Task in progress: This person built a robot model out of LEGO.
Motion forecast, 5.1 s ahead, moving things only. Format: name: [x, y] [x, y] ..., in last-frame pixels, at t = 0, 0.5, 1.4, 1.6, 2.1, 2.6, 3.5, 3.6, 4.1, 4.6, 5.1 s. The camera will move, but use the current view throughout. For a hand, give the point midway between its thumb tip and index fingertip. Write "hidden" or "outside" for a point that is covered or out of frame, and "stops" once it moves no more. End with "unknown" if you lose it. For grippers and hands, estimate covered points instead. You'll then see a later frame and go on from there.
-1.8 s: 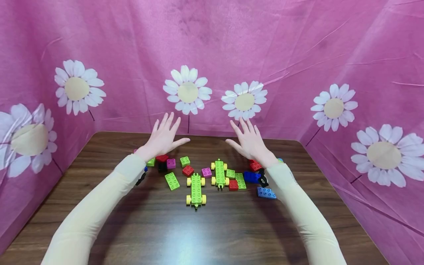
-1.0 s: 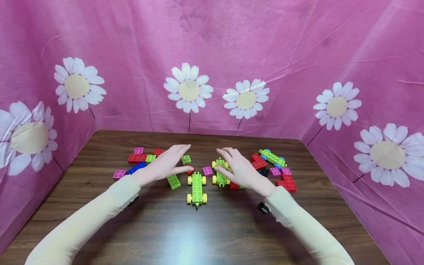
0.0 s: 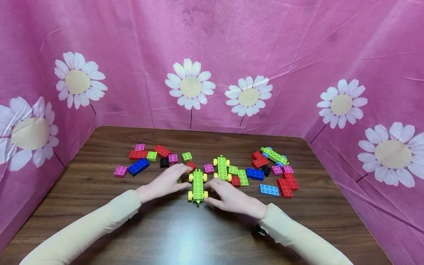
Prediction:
pink square brick: [209, 169] [209, 169] [209, 169] [209, 169] [209, 169] [209, 168] [209, 164] [209, 163] [207, 165] [203, 171] [199, 175]
right hand: [208, 196] [207, 198] [203, 202] [205, 197] [212, 167] [211, 169] [211, 166] [211, 165] [208, 168] [205, 174] [200, 178]

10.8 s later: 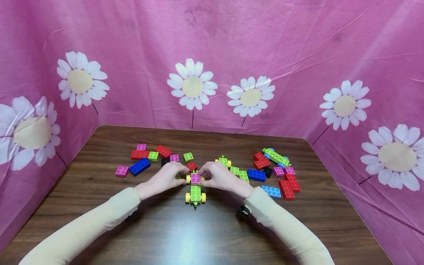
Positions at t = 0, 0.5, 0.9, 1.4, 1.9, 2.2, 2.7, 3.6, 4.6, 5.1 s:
lime green 2x4 plate: hidden [174, 180] [174, 180] [173, 179] [173, 179] [173, 179] [179, 174] [192, 180] [196, 182] [196, 182]
left hand: [191, 179] [184, 182] [181, 185] [178, 181] [177, 183] [178, 181] [183, 176] [197, 183] [201, 185] [201, 185]

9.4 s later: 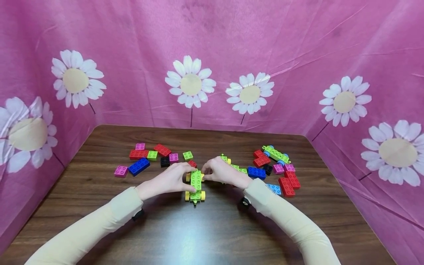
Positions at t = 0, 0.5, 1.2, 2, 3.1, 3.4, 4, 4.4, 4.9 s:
left hand: [200, 182] [200, 182] [200, 183] [199, 182] [200, 183] [202, 183] [193, 164] stops

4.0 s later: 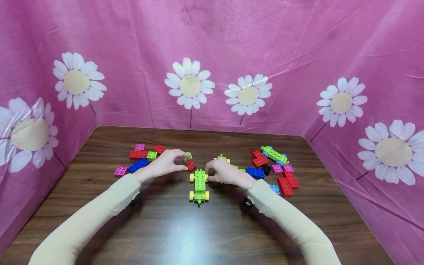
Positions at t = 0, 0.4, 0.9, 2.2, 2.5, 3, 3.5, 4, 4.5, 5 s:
red square brick: [190, 166] [190, 166] [191, 167] [188, 165] [192, 165] [199, 172] stops
left hand: [193, 164] [194, 166] [193, 167] [190, 167] [194, 168] [200, 176] [204, 175] stops

